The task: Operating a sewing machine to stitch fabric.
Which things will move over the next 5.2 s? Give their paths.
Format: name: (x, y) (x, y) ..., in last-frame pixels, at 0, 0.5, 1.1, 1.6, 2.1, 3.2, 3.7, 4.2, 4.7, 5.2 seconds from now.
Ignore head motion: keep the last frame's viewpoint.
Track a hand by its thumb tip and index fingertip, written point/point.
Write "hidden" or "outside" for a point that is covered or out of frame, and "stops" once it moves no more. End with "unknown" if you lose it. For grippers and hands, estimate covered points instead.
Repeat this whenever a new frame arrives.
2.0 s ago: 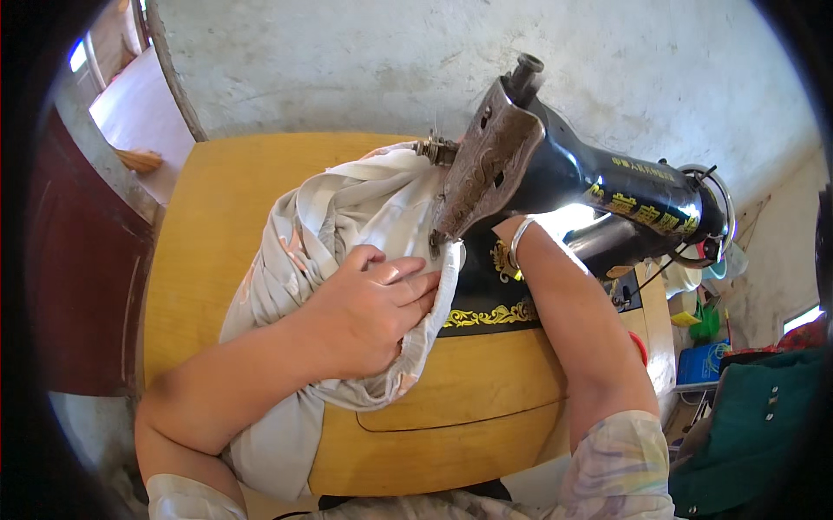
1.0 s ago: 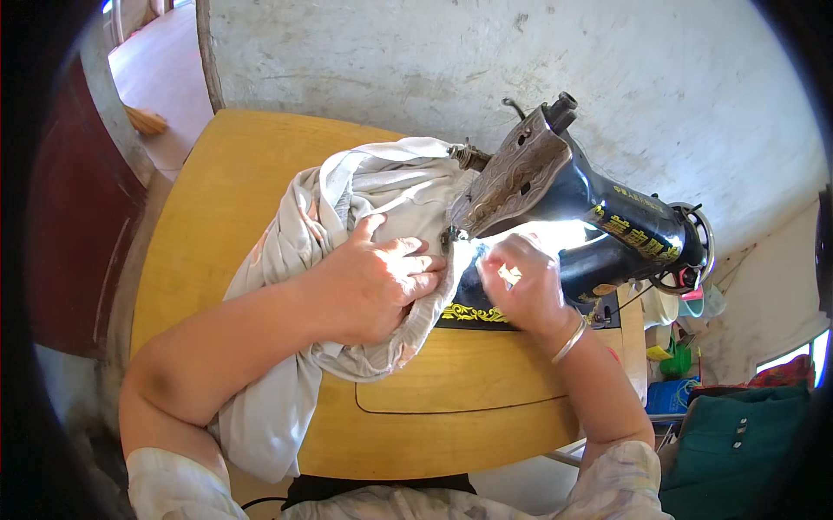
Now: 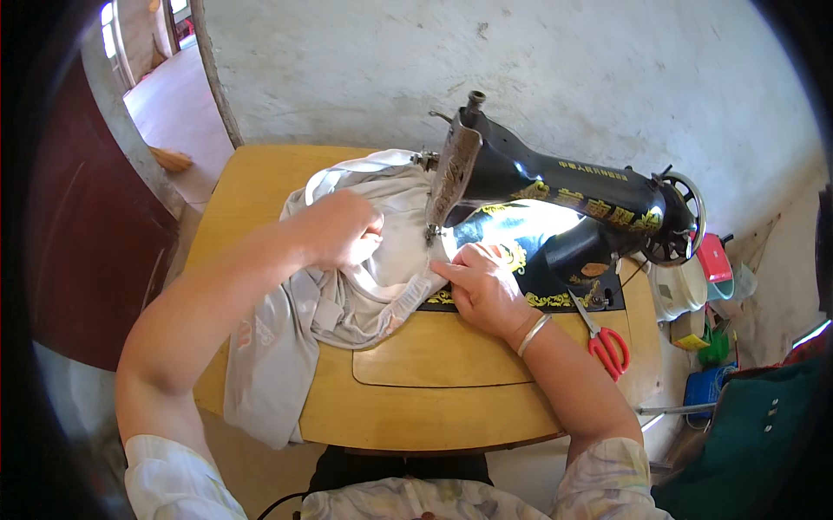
light grey garment: (332, 279) (347, 277) (345, 255) (348, 254) (352, 257) (349, 257) (349, 258) (350, 256) (352, 252) (346, 268)
left hand: (366, 243)/(375, 237) (442, 175)/(446, 154) (439, 170)/(439, 153) (444, 193)/(449, 183) (434, 210)/(448, 195) (429, 204)/(443, 199) (429, 190)/(427, 181) (424, 156)/(444, 148) (435, 150)/(432, 149) (418, 175)/(422, 179)
right hand: (465, 283)/(439, 267) (473, 298)/(445, 275) (476, 297)/(448, 268) (475, 296)/(447, 267) (474, 299)/(446, 267) (472, 300)/(445, 268) (478, 297)/(449, 268) (483, 289)/(451, 270) (473, 287)/(445, 266) (468, 283)/(443, 263)

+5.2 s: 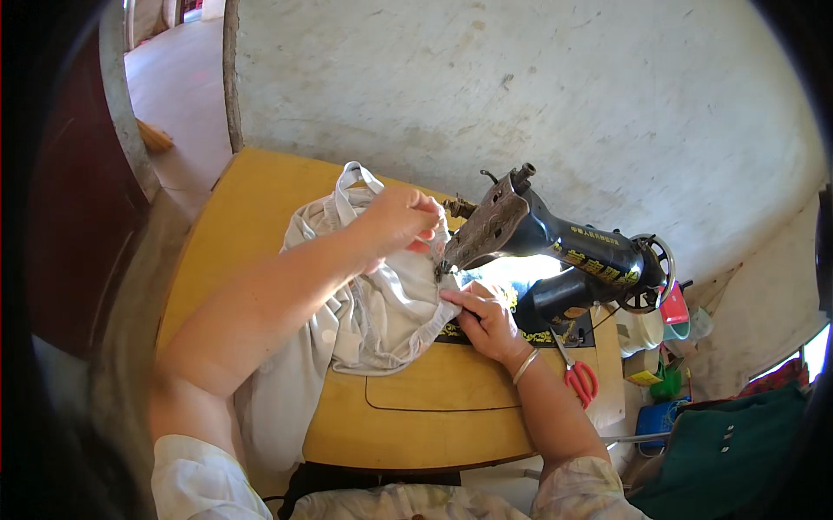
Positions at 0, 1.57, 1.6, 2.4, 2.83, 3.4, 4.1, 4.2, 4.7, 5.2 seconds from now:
light grey garment: (358, 292) (356, 309) (357, 309) (348, 323) (358, 316) stops
thin sewing thread: hidden (443, 257) (444, 259) (446, 291) (433, 281) (418, 263) hidden hidden hidden hidden
left hand: (440, 214)/(441, 218) (439, 257)/(430, 255) (438, 255)/(429, 256) (425, 290)/(433, 289) (419, 280)/(416, 278) (403, 255)/(403, 257) (262, 488)/(268, 498) (258, 497)/(266, 506) (270, 493)/(274, 497) (314, 443)/(315, 448)
right hand: (465, 315)/(445, 296) (459, 316)/(444, 297) (459, 316)/(444, 297) (461, 313)/(447, 298) (635, 320)/(635, 304) (671, 274)/(655, 292) (472, 500)/(468, 503) (457, 498)/(451, 501) (437, 509)/(435, 509) (449, 518)/(443, 514)

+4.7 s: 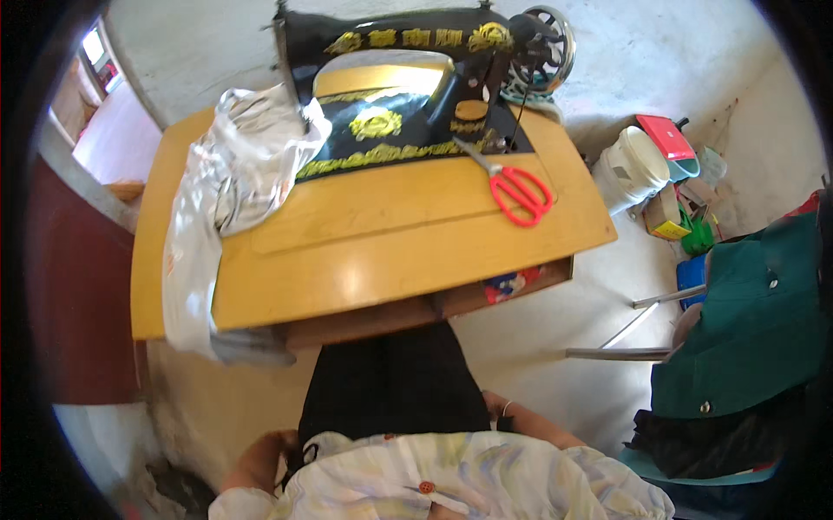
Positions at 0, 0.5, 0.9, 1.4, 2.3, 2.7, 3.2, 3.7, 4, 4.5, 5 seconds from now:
light grey garment: (234, 182) (234, 182) (234, 182) (234, 182) (225, 172) (221, 175) (225, 170) (218, 168) (220, 166) (216, 172) (199, 163)
sewing machine handwheel: (541, 49) (541, 49) (541, 49) (541, 49) (541, 49) (541, 49) (560, 54) (561, 58) (559, 59) stops
left hand: (300, 434)/(306, 438) (324, 369)/(328, 374) (300, 403)/(304, 405) (254, 230)/(258, 213) (317, 195)/(317, 157) (285, 200)/(295, 170) (307, 173)/(312, 153) (309, 180)/(309, 152) (303, 182)/(303, 154) (296, 188)/(293, 150) (263, 166)/(266, 143)
right hand: (470, 411)/(469, 412) (482, 418)/(478, 415) (480, 406)/(474, 403) (457, 275)/(444, 271) (353, 38)/(319, 38) (328, 157)/(320, 126) (577, 11)/(583, 14) (588, 68)/(572, 77) (582, 43)/(581, 62) (577, 62)/(571, 78) (578, 67)/(574, 81)

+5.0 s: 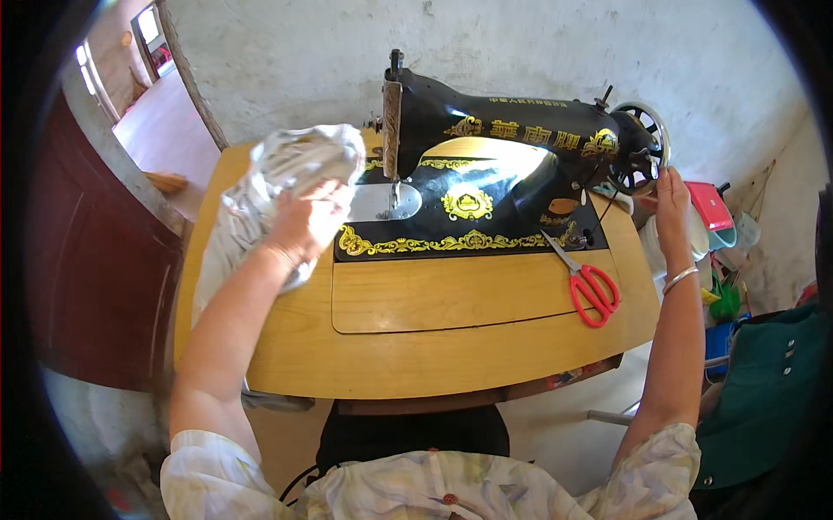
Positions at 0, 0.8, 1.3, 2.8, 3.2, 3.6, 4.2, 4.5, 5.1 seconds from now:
light grey garment: (273, 201) (289, 192) stops
thin sewing thread: hidden (391, 187) (364, 157) hidden hidden hidden hidden hidden hidden
left hand: (344, 219)/(348, 193) (386, 192)/(384, 188) (360, 160)/(369, 162) (345, 315)/(345, 310) (367, 365)/(354, 355) (377, 320)/(363, 318) (379, 303)/(370, 305) (409, 283)/(394, 295) (374, 301)/(363, 308)
right hand: (663, 170)/(655, 181) (670, 161)/(662, 172) (507, 262)/(503, 253) (612, 376)/(612, 367) (584, 384)/(588, 358) (568, 361)/(568, 351) (566, 371)/(560, 368) (511, 365)/(510, 353) (497, 340)/(500, 331)

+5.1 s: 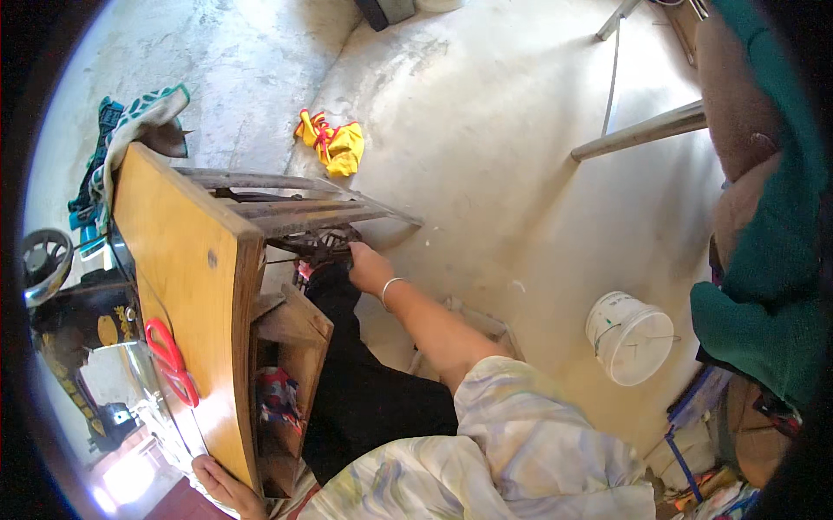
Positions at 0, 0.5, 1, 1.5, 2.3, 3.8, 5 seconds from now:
red-handled scissors: (167, 360) (167, 360) (167, 360) (167, 360) (167, 360) (168, 339) outside
thin sewing thread: hidden hidden hidden hidden outside (203, 486) (216, 491)
left hand: (208, 467)/(216, 467) (211, 462)/(212, 460) (213, 462)/(214, 458) (230, 457)/(230, 458) outside (201, 489)/(205, 486) (215, 494)/(218, 490)
right hand: (353, 266)/(348, 251) (342, 231)/(342, 228) (348, 240)/(359, 235) (401, 300)/(396, 287) (234, 511)/(229, 516) (198, 358)/(162, 339) outside/(244, 497)

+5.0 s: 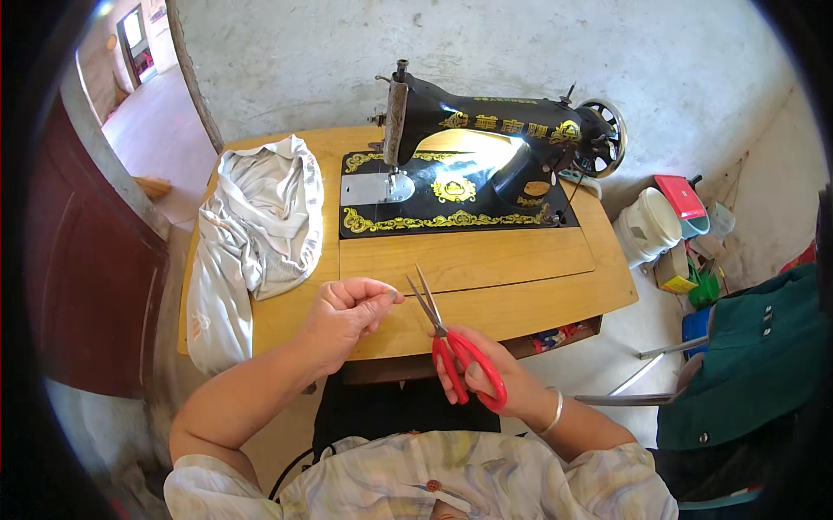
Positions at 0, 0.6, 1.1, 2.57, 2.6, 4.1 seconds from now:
red-handled scissors: (450, 344) (598, 286) (549, 253) (571, 259) stops
thin sewing thread: (405, 296) (322, 146) (332, 41) (305, 111) (304, 110) (402, 230)
left hand: (388, 294)/(397, 298) (313, 157)/(323, 157) (320, 58)/(329, 52) (297, 112)/(304, 114) (296, 111)/(303, 113) (390, 233)/(392, 233)
right hand: (460, 370)/(433, 335) (596, 298)/(604, 276) (530, 249)/(522, 226) (404, 217)/(382, 185) (403, 217)/(382, 184) (389, 166)/(364, 166)

